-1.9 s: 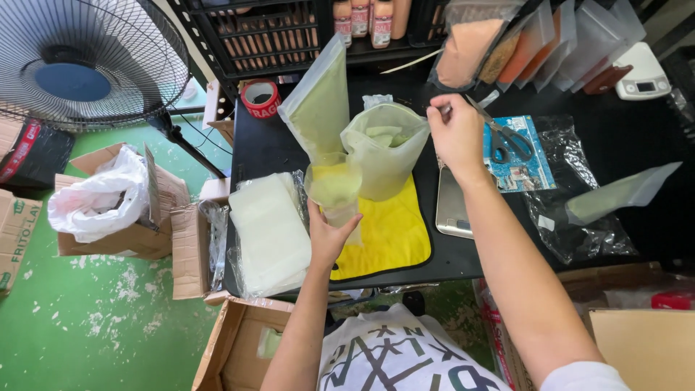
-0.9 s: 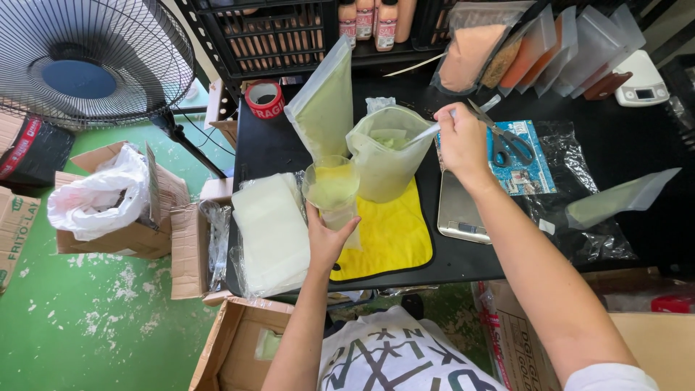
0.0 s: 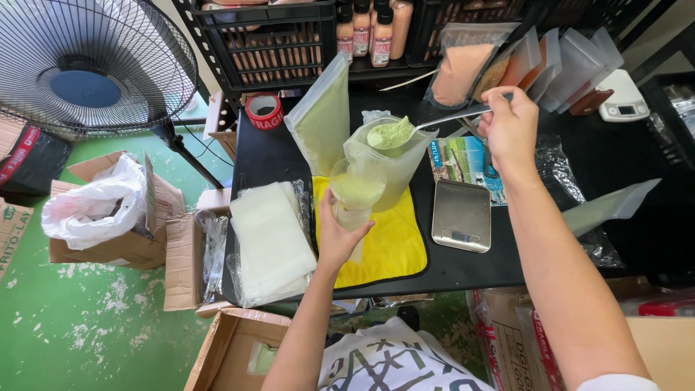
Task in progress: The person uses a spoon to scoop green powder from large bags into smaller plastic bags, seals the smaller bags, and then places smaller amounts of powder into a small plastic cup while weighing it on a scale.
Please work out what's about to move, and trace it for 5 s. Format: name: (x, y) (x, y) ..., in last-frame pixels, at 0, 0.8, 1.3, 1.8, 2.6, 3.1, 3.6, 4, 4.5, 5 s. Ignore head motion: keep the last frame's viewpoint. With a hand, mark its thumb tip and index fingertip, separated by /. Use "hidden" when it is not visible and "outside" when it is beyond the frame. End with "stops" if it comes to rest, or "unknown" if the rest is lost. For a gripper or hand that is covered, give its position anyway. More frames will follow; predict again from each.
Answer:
metal spoon: (434, 122) (388, 186) (380, 203) (408, 144) (425, 137) (441, 124) (397, 183) (397, 189) (391, 196) (409, 150)
clear funnel with small plastic bag: (356, 190) (351, 200) (351, 203) (347, 198) (344, 199) (360, 192) (359, 196) (358, 197) (360, 198) (353, 196)
right hand: (496, 95)/(482, 96) (427, 185)/(417, 182) (408, 219)/(399, 213) (420, 139)/(417, 137) (470, 117)/(459, 119) (502, 105)/(491, 106) (437, 173)/(427, 171) (428, 201)/(415, 196) (414, 210)/(405, 205) (414, 146)/(411, 146)

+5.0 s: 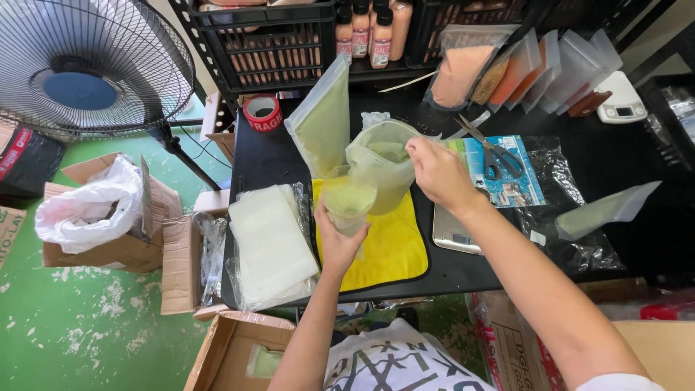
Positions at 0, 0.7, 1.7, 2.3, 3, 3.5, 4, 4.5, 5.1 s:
metal spoon: (404, 153) (426, 141) (392, 186) (387, 194) (369, 206) (389, 151) (411, 141) (435, 129) (385, 194)
left hand: (371, 223)/(325, 191) (365, 224)/(318, 194) (372, 221)/(330, 185) (371, 222)/(327, 190) (359, 225)/(313, 195) (360, 224)/(316, 196) (357, 227)/(314, 198) (368, 223)/(326, 191) (371, 221)/(329, 189)
right hand: (409, 149)/(406, 149) (460, 122)/(450, 122) (429, 168)/(419, 168) (414, 206)/(406, 201) (396, 202)/(387, 200) (395, 146)/(395, 144) (433, 119)/(426, 124) (493, 103)/(482, 105) (409, 201)/(399, 198)

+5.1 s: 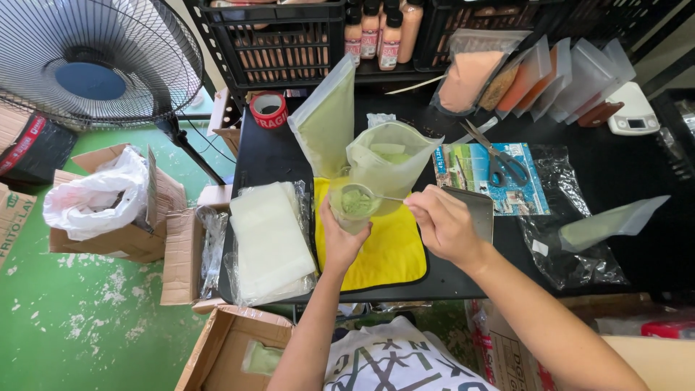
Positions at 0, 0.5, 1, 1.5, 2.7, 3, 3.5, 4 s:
metal spoon: (386, 198) (383, 210) (417, 147) (415, 153) (437, 142) (389, 193) (388, 213) (384, 224)
right hand: (409, 207)/(400, 203) (410, 234)/(397, 229) (441, 144)/(434, 142) (424, 139)/(423, 146) (491, 118)/(477, 117) (420, 181)/(409, 182) (410, 228)/(400, 225) (416, 241)/(403, 236)

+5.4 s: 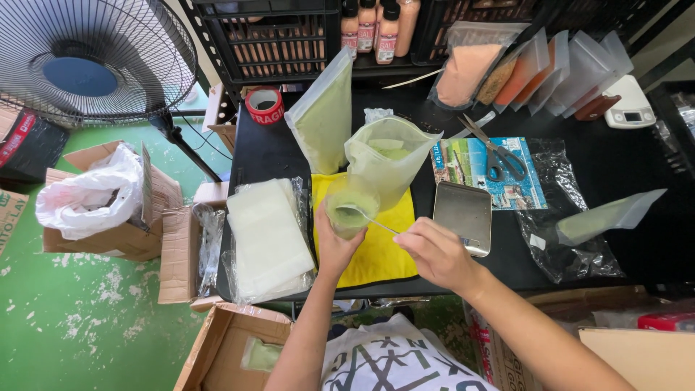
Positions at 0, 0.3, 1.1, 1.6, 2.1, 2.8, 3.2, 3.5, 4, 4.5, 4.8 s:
metal spoon: (376, 223) (377, 220) (375, 224) (375, 228) (380, 226) (388, 204) (403, 140) (401, 146) (428, 137) (432, 140) (385, 196)
clear funnel with small plastic bag: (351, 210) (351, 207) (349, 213) (349, 213) (354, 215) (351, 212) (320, 196) (317, 193) (336, 196) (355, 191) (349, 199)
left hand: (367, 226)/(328, 192) (372, 231)/(316, 190) (369, 232)/(321, 195) (366, 234)/(325, 199) (368, 236)/(331, 197) (364, 233)/(326, 196) (339, 213)/(320, 183) (341, 213)/(314, 181) (354, 225)/(324, 188) (366, 223)/(338, 180) (366, 222)/(332, 183)
right hand: (402, 244)/(389, 243) (407, 248)/(392, 244) (402, 253)/(392, 252) (405, 252)/(395, 251) (403, 257)/(393, 253) (439, 230)/(425, 229) (413, 131)/(409, 131) (405, 134)/(405, 137) (477, 120)/(468, 119) (491, 117)/(477, 118) (425, 192)/(415, 192)

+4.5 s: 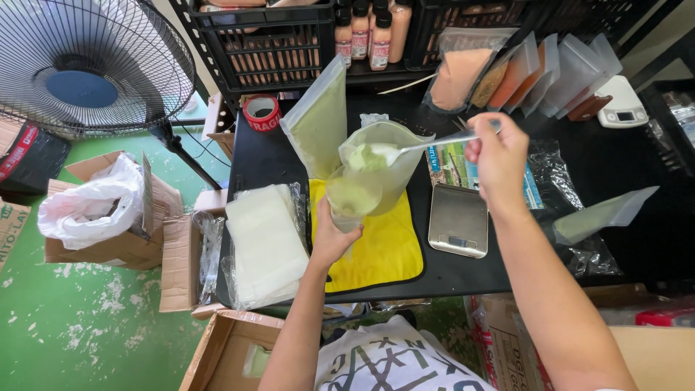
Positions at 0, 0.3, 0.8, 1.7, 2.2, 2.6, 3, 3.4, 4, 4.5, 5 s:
metal spoon: (426, 144) (380, 201) (380, 219) (387, 152) (400, 150) (419, 141) (434, 133) (430, 137) (372, 212) (375, 212) (375, 216)
clear funnel with small plastic bag: (352, 197) (346, 205) (348, 215) (339, 209) (339, 209) (342, 210) (350, 205) (350, 205) (344, 210) stops
left hand: (363, 228)/(334, 186) (363, 227)/(329, 189) (365, 232)/(329, 198) (354, 232)/(321, 197) (356, 232)/(320, 195) (358, 233)/(323, 197) (363, 230)/(326, 192) (365, 228)/(326, 189) (362, 232)/(321, 194) stops
right hand: (483, 121)/(469, 122) (420, 196)/(410, 196) (409, 244)/(400, 238) (402, 151)/(397, 155) (404, 140)/(404, 145) (439, 123)/(429, 125) (483, 115)/(475, 115) (484, 113)/(477, 112) (402, 227)/(392, 226) (408, 241)/(395, 239) (411, 244)/(400, 242)

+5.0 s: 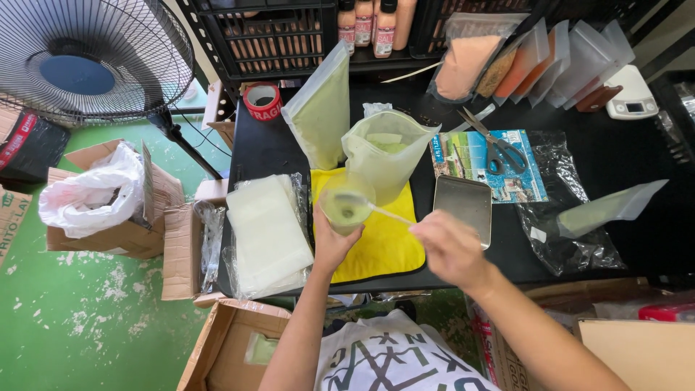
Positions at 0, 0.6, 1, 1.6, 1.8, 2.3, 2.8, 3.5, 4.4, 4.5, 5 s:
metal spoon: (380, 210) (393, 143) (409, 135) (440, 126) (446, 121) (404, 171) (382, 206) (428, 161) (413, 133) (427, 131) (446, 125)
clear funnel with small plastic bag: (346, 204) (346, 202) (345, 203) (350, 200) (353, 199) (349, 203) (345, 207) (347, 207) (327, 194) (332, 194) (352, 196)
left hand: (363, 225)/(326, 189) (364, 226)/(324, 190) (364, 226)/(323, 189) (366, 225)/(327, 186) (367, 224)/(329, 185) (367, 224)/(326, 184) (370, 235)/(313, 186) (373, 241)/(309, 187) (345, 220)/(315, 185) (350, 223)/(320, 184) (367, 226)/(334, 180)
right hand: (416, 238)/(405, 236) (398, 141)/(395, 138) (417, 123)/(411, 126) (491, 104)/(479, 105) (503, 99)/(493, 99) (448, 149)/(436, 149) (417, 229)/(406, 221) (464, 178)/(459, 180) (430, 115)/(423, 117) (449, 113)/(440, 114) (502, 108)/(493, 105)

